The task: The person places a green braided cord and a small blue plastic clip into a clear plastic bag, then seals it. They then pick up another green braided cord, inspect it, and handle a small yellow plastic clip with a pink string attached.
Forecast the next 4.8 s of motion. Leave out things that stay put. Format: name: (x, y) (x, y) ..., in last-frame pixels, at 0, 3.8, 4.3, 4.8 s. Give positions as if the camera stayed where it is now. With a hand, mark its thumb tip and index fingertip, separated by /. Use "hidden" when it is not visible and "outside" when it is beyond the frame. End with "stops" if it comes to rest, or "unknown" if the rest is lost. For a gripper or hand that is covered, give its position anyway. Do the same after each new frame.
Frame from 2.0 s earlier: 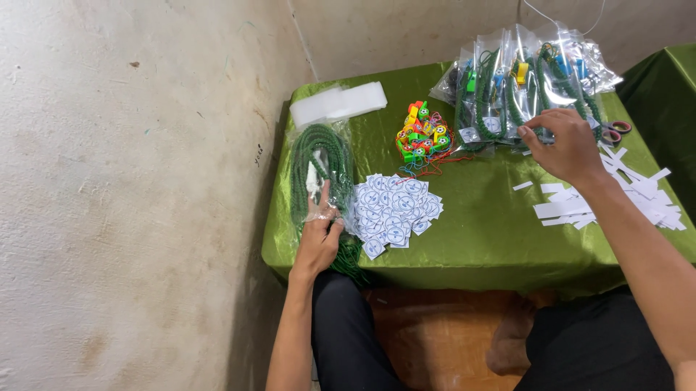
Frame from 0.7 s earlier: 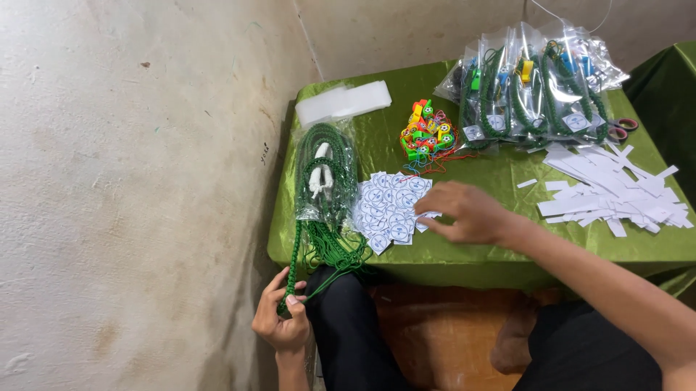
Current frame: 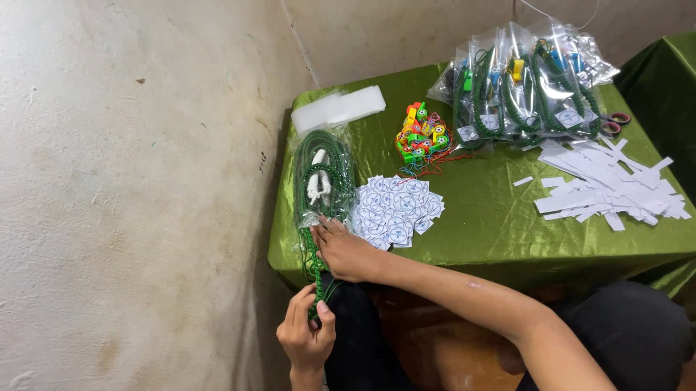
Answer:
green braided cord: (318, 277) hidden hidden (478, 232)
right hand: (317, 255)/(311, 228) (293, 209)/(299, 173) (382, 367)/(360, 345) (529, 137)/(508, 111)

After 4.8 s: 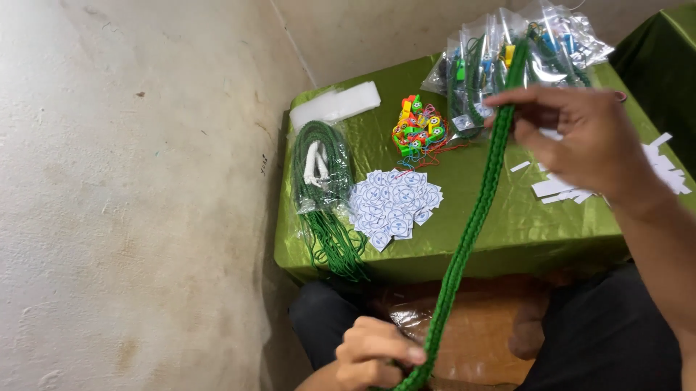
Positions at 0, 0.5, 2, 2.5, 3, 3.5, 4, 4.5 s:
green braided cord: (470, 234) (560, 126) (538, 108) (524, 105) (485, 113) (476, 108) (453, 125) (453, 117)
left hand: (401, 379)/(406, 373) (491, 235)/(488, 236) (405, 132)/(407, 125) (383, 114)/(385, 113) (409, 127)/(416, 108) (397, 121)/(402, 103) (425, 129)/(435, 123) (415, 122)/(424, 117)
right hand: (514, 133)/(491, 110) (528, 70)/(546, 29) (485, 125)/(470, 107) (483, 121)/(471, 101) (472, 125)/(455, 108) (484, 119)/(473, 101) (465, 137)/(452, 123) (469, 133)/(457, 112)

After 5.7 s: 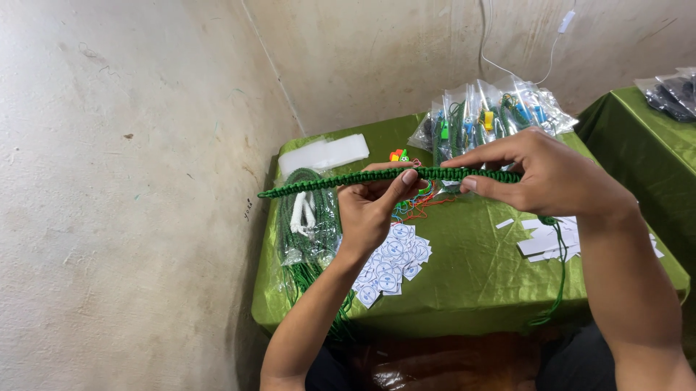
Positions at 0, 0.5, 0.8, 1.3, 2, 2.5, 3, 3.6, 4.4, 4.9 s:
green braided cord: (418, 173) (422, 167) (415, 167) (397, 161) (391, 156) (401, 165) (407, 165) (402, 154) (391, 146) (395, 152)
left hand: (412, 177)/(414, 168) (399, 168)/(403, 165) (389, 166)/(394, 163) (368, 160)/(371, 157) (350, 157)/(354, 153) (384, 168)/(385, 157) (381, 168)/(386, 160) (355, 158)/(361, 154) (336, 153)/(341, 145) (347, 156)/(353, 150)
right hand: (466, 187)/(445, 172) (469, 179)/(453, 164) (469, 181)/(455, 164) (480, 173)/(467, 155) (492, 161)/(473, 147) (472, 182)/(453, 165) (490, 183)/(462, 159) (517, 162)/(497, 143) (501, 156)/(490, 126) (480, 167)/(472, 142)

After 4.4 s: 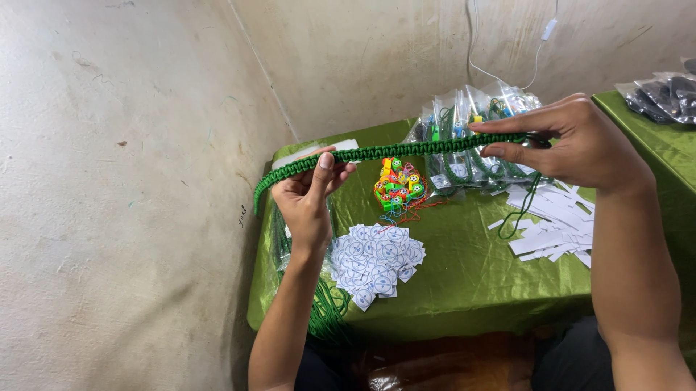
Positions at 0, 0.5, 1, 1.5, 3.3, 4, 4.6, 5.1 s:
green braided cord: (383, 151) (386, 157) (382, 161) (382, 158) (326, 174) (384, 188) (372, 218) (398, 239)
left hand: (328, 159)/(333, 151) (339, 162)/(345, 156) (351, 170)/(356, 163) (338, 166)/(343, 157) (186, 160)/(201, 147) (254, 150)/(293, 139) (295, 153)/(320, 156) (353, 162)/(370, 175)
right hand: (489, 159)/(477, 131) (469, 170)/(461, 146) (466, 147)/(464, 129) (479, 144)/(467, 142) (683, 30)/(692, 26) (631, 47)/(628, 85) (500, 181)/(502, 183) (450, 199)/(453, 201)

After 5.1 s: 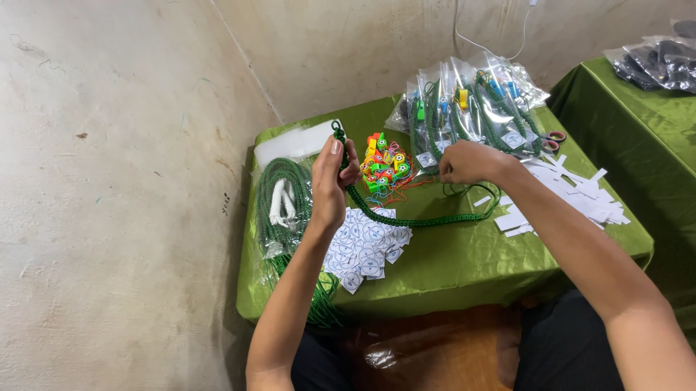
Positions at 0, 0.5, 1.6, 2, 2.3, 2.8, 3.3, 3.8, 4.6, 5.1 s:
green braided cord: (386, 220) (390, 227) (389, 230) (390, 225) (396, 224) (410, 224) (420, 225) (412, 222) (406, 221) (404, 222)
yellow plastic whistle with pink string: hidden hidden (378, 148) (383, 112) (399, 108) (471, 86) (498, 79) (635, 9) (665, 12) (632, 22)
left hand: (334, 144)/(353, 156) (371, 149)/(380, 175) (364, 150)/(371, 172) (382, 152)/(365, 130) (404, 161)/(401, 147) (428, 169)/(419, 153) (446, 191)/(450, 171) (438, 194)/(437, 196) (383, 154)/(379, 158) (392, 150)/(387, 155)
right hand: (439, 177)/(442, 179) (384, 160)/(373, 160) (371, 154)/(362, 139) (390, 113)/(384, 88) (418, 108)/(413, 78) (490, 89)/(487, 53) (514, 79)/(517, 42) (642, 23)/outside (677, 19)/outside (649, 24)/outside

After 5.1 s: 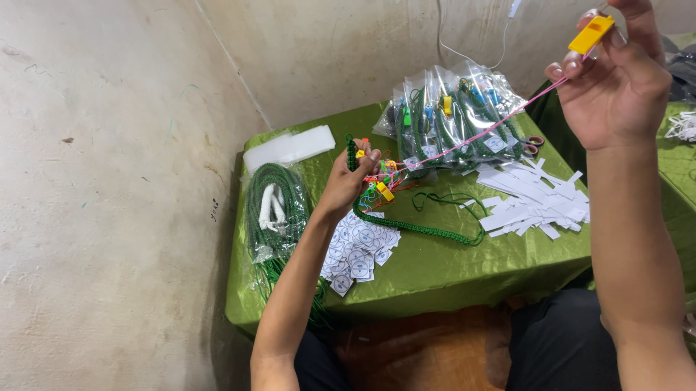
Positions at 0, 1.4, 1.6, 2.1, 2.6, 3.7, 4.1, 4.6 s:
yellow plastic whistle with pink string: (592, 35) hidden (557, 60) (438, 189) (429, 190) stops
left hand: (377, 153)/(372, 158) (386, 170)/(384, 172) (384, 163)/(386, 169) (398, 165)/(395, 167) (393, 159)/(392, 162) (393, 162)/(394, 163) (394, 164)/(395, 163) (373, 149)/(392, 168)

